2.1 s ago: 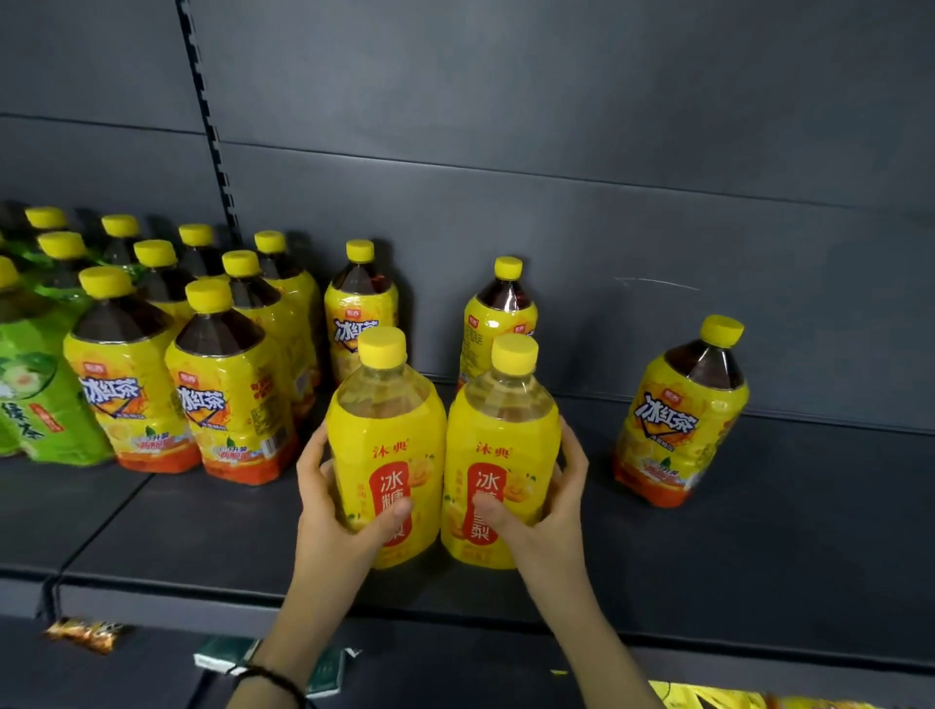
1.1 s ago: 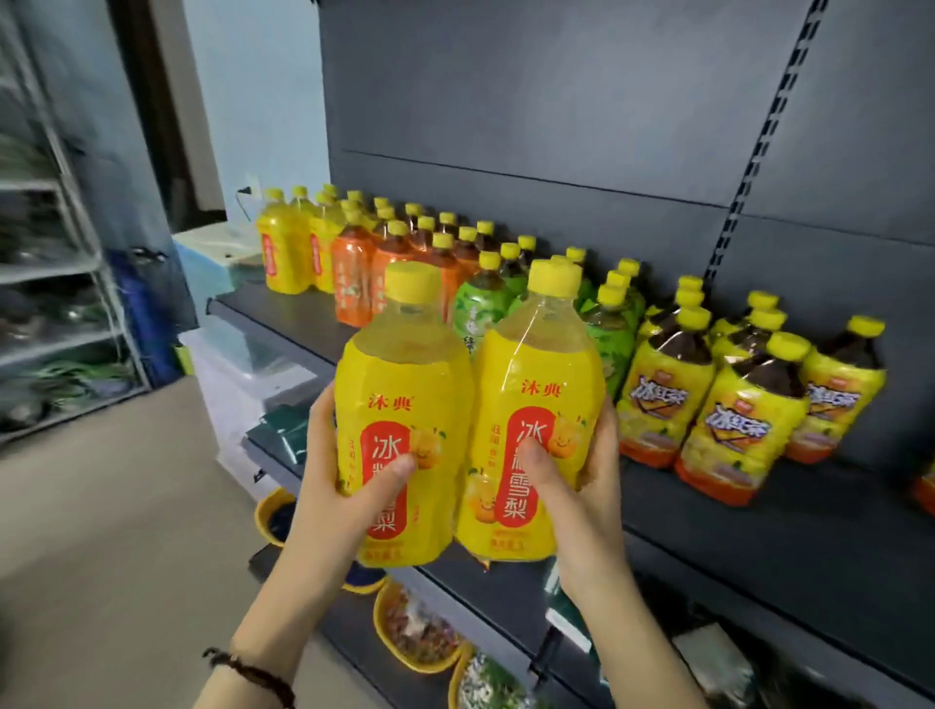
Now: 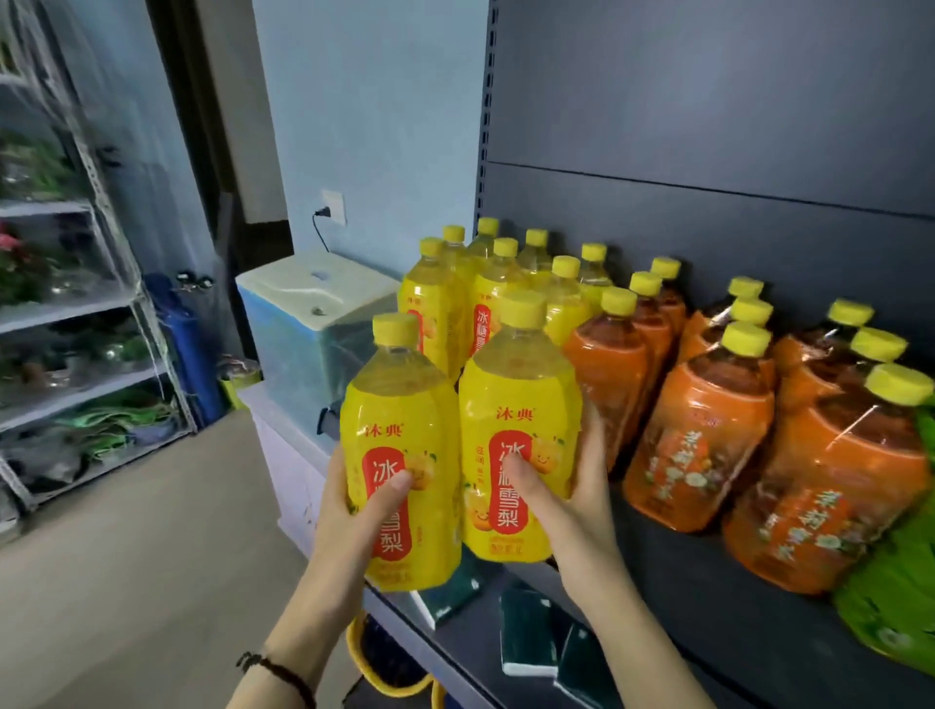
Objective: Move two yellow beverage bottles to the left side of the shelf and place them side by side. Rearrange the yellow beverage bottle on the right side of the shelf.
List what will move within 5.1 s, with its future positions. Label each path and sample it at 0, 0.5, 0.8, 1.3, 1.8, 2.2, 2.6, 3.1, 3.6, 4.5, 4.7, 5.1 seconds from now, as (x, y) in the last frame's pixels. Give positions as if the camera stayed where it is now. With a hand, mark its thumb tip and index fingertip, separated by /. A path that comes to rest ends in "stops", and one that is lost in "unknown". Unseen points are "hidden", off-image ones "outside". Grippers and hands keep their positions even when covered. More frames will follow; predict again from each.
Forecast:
yellow pear drink bottle: (399, 456) (428, 353) (427, 350) (452, 345) (456, 336) (461, 339) (462, 336) (462, 336) (462, 336) hidden hidden hidden
yellow pear drink bottle: (517, 431) (490, 370) (492, 376) (510, 376) (524, 361) (522, 360) (527, 363) (527, 363) (527, 363) hidden hidden hidden
left hand: (414, 482)/(389, 425) (422, 375)/(427, 335) (414, 369)/(423, 324) (449, 382)/(427, 319) (443, 366)/(408, 307) (435, 370)/(393, 308) (435, 366)/(399, 317) (413, 351)/(393, 314) (504, 439)/(506, 427) outside outside unknown
right hand: (508, 468)/(561, 376) (454, 383)/(548, 357) (458, 391)/(551, 374) (485, 407)/(549, 389) (505, 391)/(571, 367) (507, 393)/(595, 387) (514, 401)/(562, 380) (514, 421)/(535, 403) (640, 532)/(630, 515) unknown

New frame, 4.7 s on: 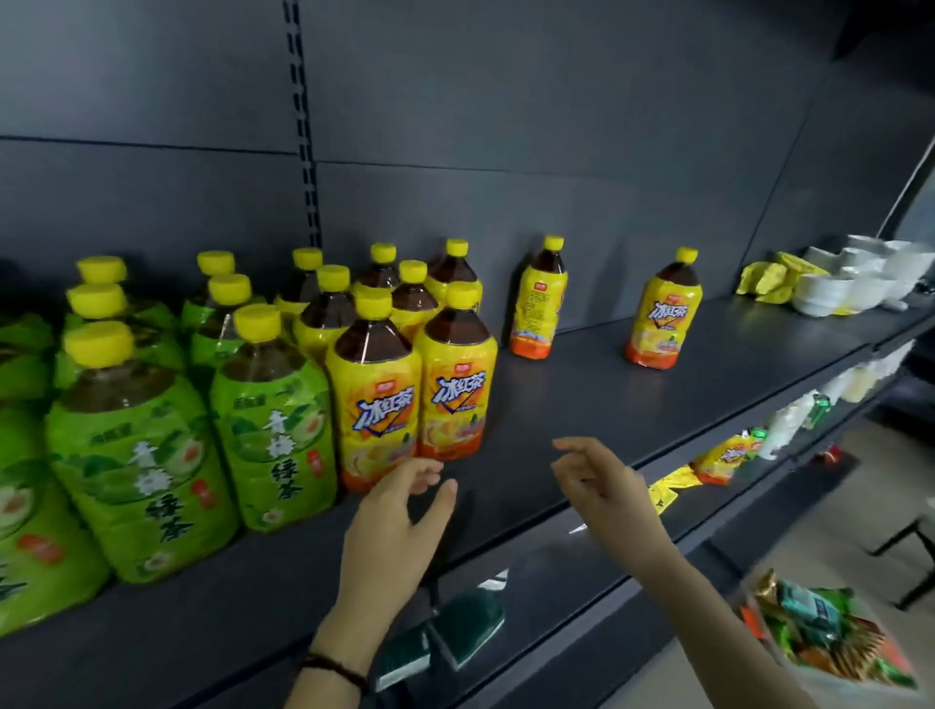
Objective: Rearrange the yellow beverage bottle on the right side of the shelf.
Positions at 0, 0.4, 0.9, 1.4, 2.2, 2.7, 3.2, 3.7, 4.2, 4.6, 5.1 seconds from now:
yellow-labelled iced tea bottle: (454, 278) (454, 278) (477, 291) (489, 301) (537, 322) (569, 360) (579, 395) (567, 377) (532, 324) (466, 300) (484, 294)
yellow-labelled iced tea bottle: (539, 300) (539, 300) (545, 296) (540, 303) (559, 319) (593, 353) (602, 379) (588, 379) (559, 331) (506, 310) (506, 315)
left hand: (452, 482)/(445, 471) (560, 400)/(507, 363) (498, 325)/(433, 312) (499, 327)/(444, 320) (547, 349)/(491, 342) (573, 400)/(525, 376) (576, 439)/(526, 404) (562, 415)/(509, 402) (527, 358)/(480, 346) (466, 329)/(423, 335) (492, 338)/(455, 339)
right hand: (564, 476)/(552, 450) (573, 388)/(567, 373) (552, 321)/(561, 305) (543, 320)/(543, 297) (561, 336)/(556, 315) (586, 376)/(596, 353) (601, 405)/(606, 380) (586, 406)/(604, 362) (566, 346)/(567, 320) (519, 323)/(510, 300) (523, 331)/(509, 306)

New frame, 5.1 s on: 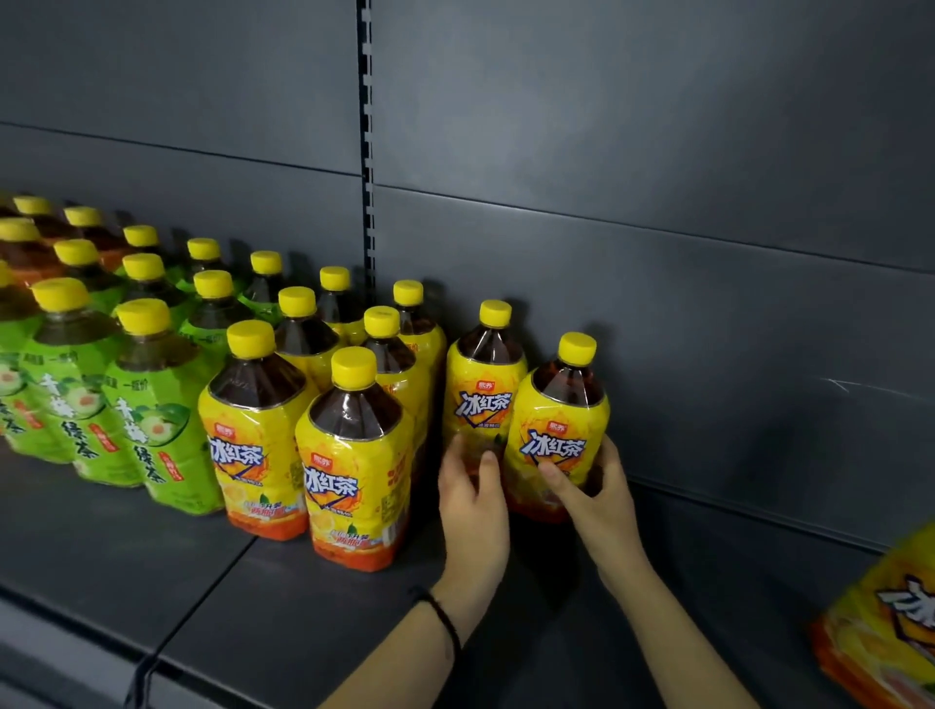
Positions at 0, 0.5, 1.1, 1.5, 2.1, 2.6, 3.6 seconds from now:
yellow-labelled iced tea bottle: (484, 386) (477, 347) stops
yellow-labelled iced tea bottle: (555, 430) (506, 435) (475, 438) stops
yellow-labelled iced tea bottle: (891, 621) (891, 621) (891, 621) outside (679, 533) (528, 522) (450, 483)
left hand: (488, 449)/(456, 425) (506, 470)/(473, 435) (498, 509)/(436, 457) (494, 509)/(447, 462) (475, 545)/(439, 482) (381, 531)/(288, 475) (345, 530)/(251, 457)
right hand: (535, 464)/(577, 420) (495, 482)/(541, 444) (700, 578)/(707, 553) (891, 654)/outside (642, 579)/(715, 526) (490, 578)/(549, 499) (414, 543)/(494, 460)

